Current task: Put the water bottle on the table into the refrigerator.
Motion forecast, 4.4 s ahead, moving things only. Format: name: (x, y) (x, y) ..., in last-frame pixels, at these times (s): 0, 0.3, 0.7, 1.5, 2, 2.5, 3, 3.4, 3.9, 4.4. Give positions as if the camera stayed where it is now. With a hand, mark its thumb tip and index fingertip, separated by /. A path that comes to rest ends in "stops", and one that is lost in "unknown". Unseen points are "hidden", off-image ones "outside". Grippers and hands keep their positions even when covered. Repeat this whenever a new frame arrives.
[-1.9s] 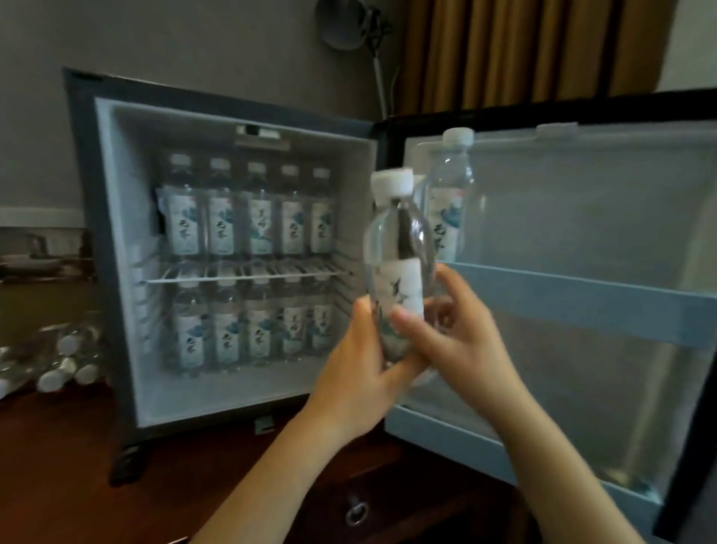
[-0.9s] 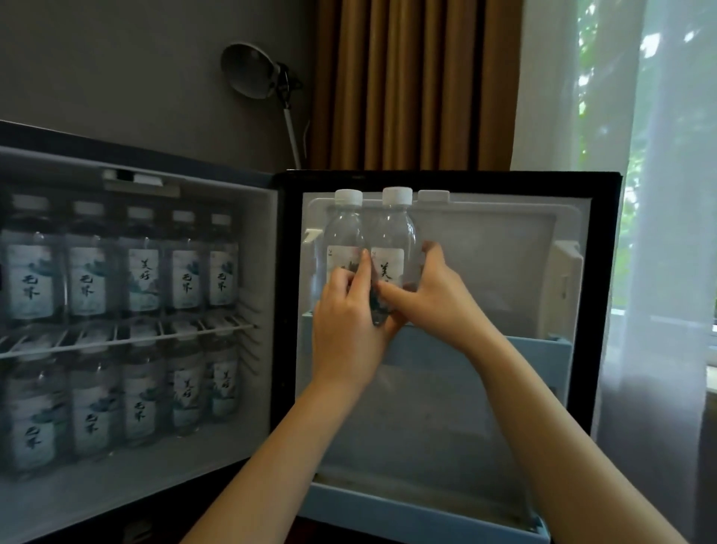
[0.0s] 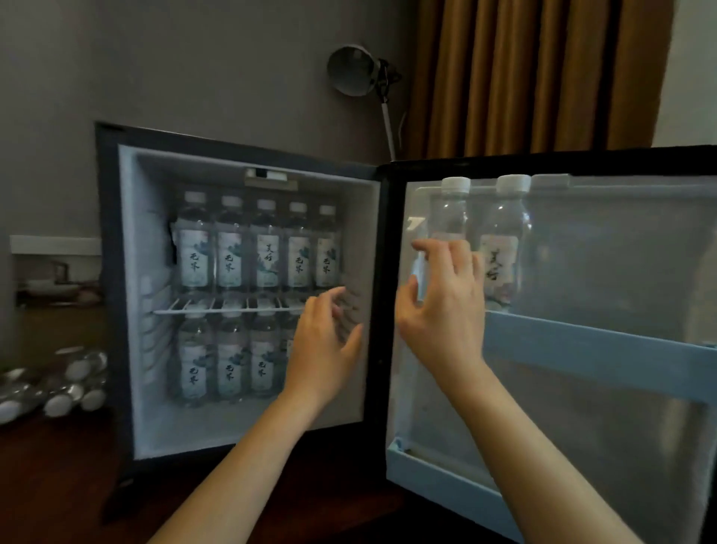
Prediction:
clear water bottle with white cap: (83, 365) (83, 365) (83, 365) (80, 355) (7, 390) (3, 417) outside (45, 423) (363, 303) (603, 199)
left hand: (361, 321)/(344, 284) (210, 374)/(197, 343) outside (91, 364)/(82, 349) outside (0, 379)/(4, 374) outside/(0, 422) (43, 413)/(71, 402) (361, 305)/(384, 295) (604, 206)/(581, 181)
right hand: (416, 281)/(419, 246) (263, 352)/(264, 335) (38, 446)/(28, 437) (75, 414)/(98, 399) (23, 437)/(85, 372) outside/(21, 413) outside/(3, 428) (9, 455)/(69, 399) (347, 340)/(373, 268) (559, 252)/(634, 164)

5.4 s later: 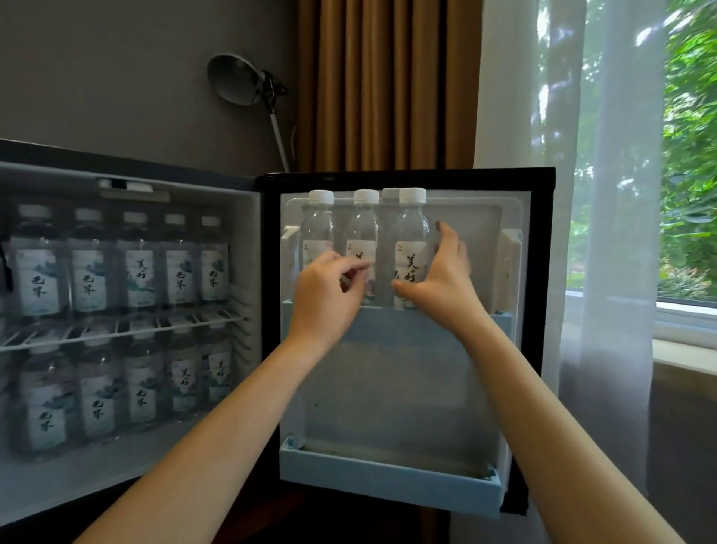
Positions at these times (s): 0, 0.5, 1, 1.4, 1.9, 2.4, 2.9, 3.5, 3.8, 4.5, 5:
clear water bottle with white cap: (411, 256) (410, 211) stops
clear water bottle with white cap: outside outside outside outside outside outside outside (102, 394) (227, 347) (468, 195) (461, 241)
left hand: (360, 269)/(365, 259) (203, 331)/(212, 324) outside outside outside outside outside (83, 409)/(82, 361) (217, 374)/(215, 319) (476, 241)/(443, 180) (466, 240)/(447, 191)
right hand: (390, 280)/(434, 222) (250, 330)/(246, 313) outside outside outside outside outside (109, 375)/(129, 343) (228, 331)/(250, 297) (472, 188)/(481, 154) (469, 216)/(475, 175)

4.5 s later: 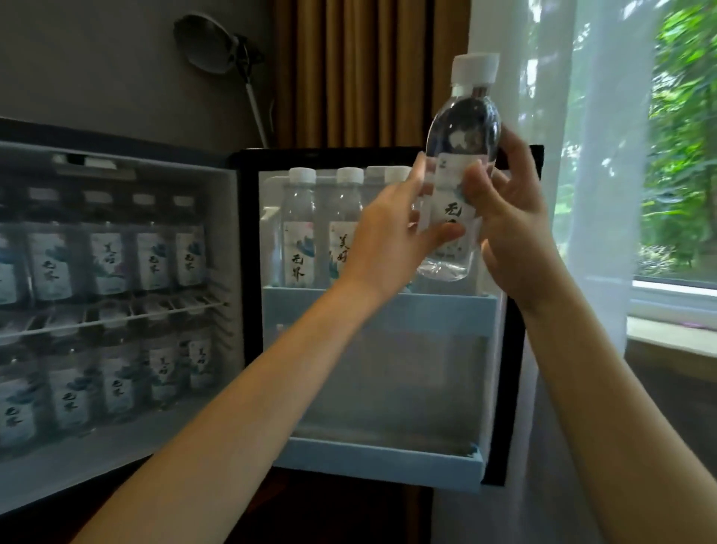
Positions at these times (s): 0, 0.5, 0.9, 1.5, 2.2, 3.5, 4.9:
clear water bottle with white cap: (457, 174) (448, 222) (448, 241) stops
left hand: (465, 222)/(431, 157) (454, 221)/(435, 169) (449, 230)/(448, 185) (349, 253)/(344, 263) outside outside outside
right hand: (462, 166)/(471, 130) (457, 196)/(464, 153) (455, 214)/(457, 182) (398, 258)/(382, 241) (1, 445)/outside outside outside

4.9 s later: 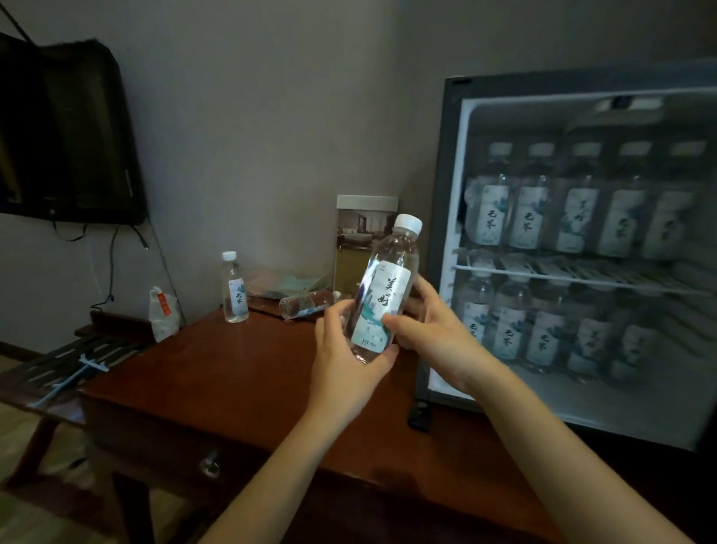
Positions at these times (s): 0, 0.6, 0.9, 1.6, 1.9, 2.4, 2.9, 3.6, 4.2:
clear water bottle with white cap: (384, 292) outside outside outside outside outside stops
clear water bottle with white cap: (234, 289) (234, 289) (234, 289) (234, 289) (234, 289) (234, 289) (234, 289) (233, 288) (244, 333)
left hand: (398, 343)/(359, 298) outside outside outside outside (594, 467)/(592, 424) (292, 362)/(289, 342) (250, 300)/(214, 295) (257, 357)/(249, 336)
right hand: (380, 322)/(391, 273) outside outside outside outside outside (334, 341)/(331, 351) (274, 327)/(286, 318) (268, 345)/(280, 317)

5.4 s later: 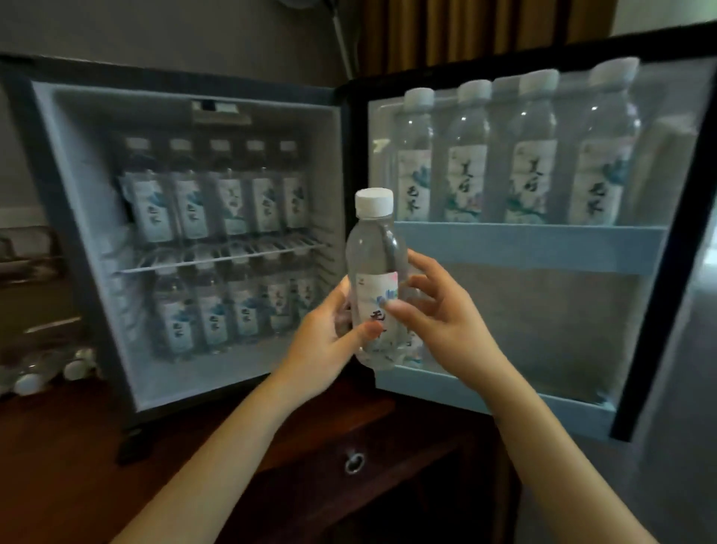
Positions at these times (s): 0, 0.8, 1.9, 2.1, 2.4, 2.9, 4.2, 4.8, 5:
clear water bottle with white cap: (376, 280) (458, 323) stops
clear water bottle with white cap: outside outside outside outside outside outside outside (177, 401) (322, 354)
left hand: (387, 316)/(379, 270) (460, 357)/(435, 296) (325, 366)/(321, 325) (230, 386)/(233, 381) (37, 452)/(35, 484) outside outside (174, 430)/(180, 398) (319, 379)/(318, 349)
right hand: (386, 301)/(391, 247) (460, 352)/(470, 310) (403, 327)/(411, 303) (287, 351)/(286, 349) (104, 431)/(96, 434) outside outside (172, 433)/(178, 356) (322, 381)/(324, 310)

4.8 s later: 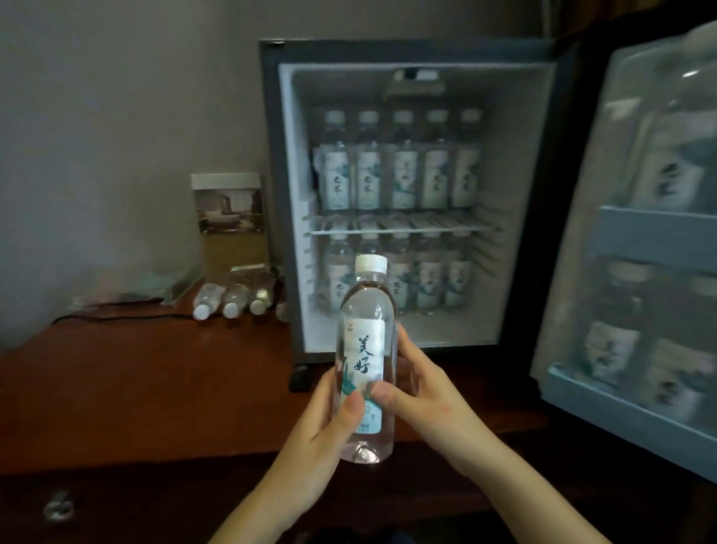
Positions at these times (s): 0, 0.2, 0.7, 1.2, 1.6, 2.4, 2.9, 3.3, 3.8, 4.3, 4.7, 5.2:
clear water bottle with white cap: (366, 359) (522, 352) outside outside outside outside outside outside outside hidden hidden hidden
left hand: (366, 385)/(368, 357) (519, 380)/(513, 345) outside outside outside outside outside outside (548, 405)/(562, 367) (278, 400)/(285, 379) (207, 369)/(208, 353) (206, 325)/(192, 299)
right hand: (362, 386)/(367, 318) (511, 381)/(520, 303) outside outside outside outside outside outside (646, 389)/(638, 383) (306, 386)/(303, 386) (230, 335)/(226, 335) (226, 318)/(226, 310)

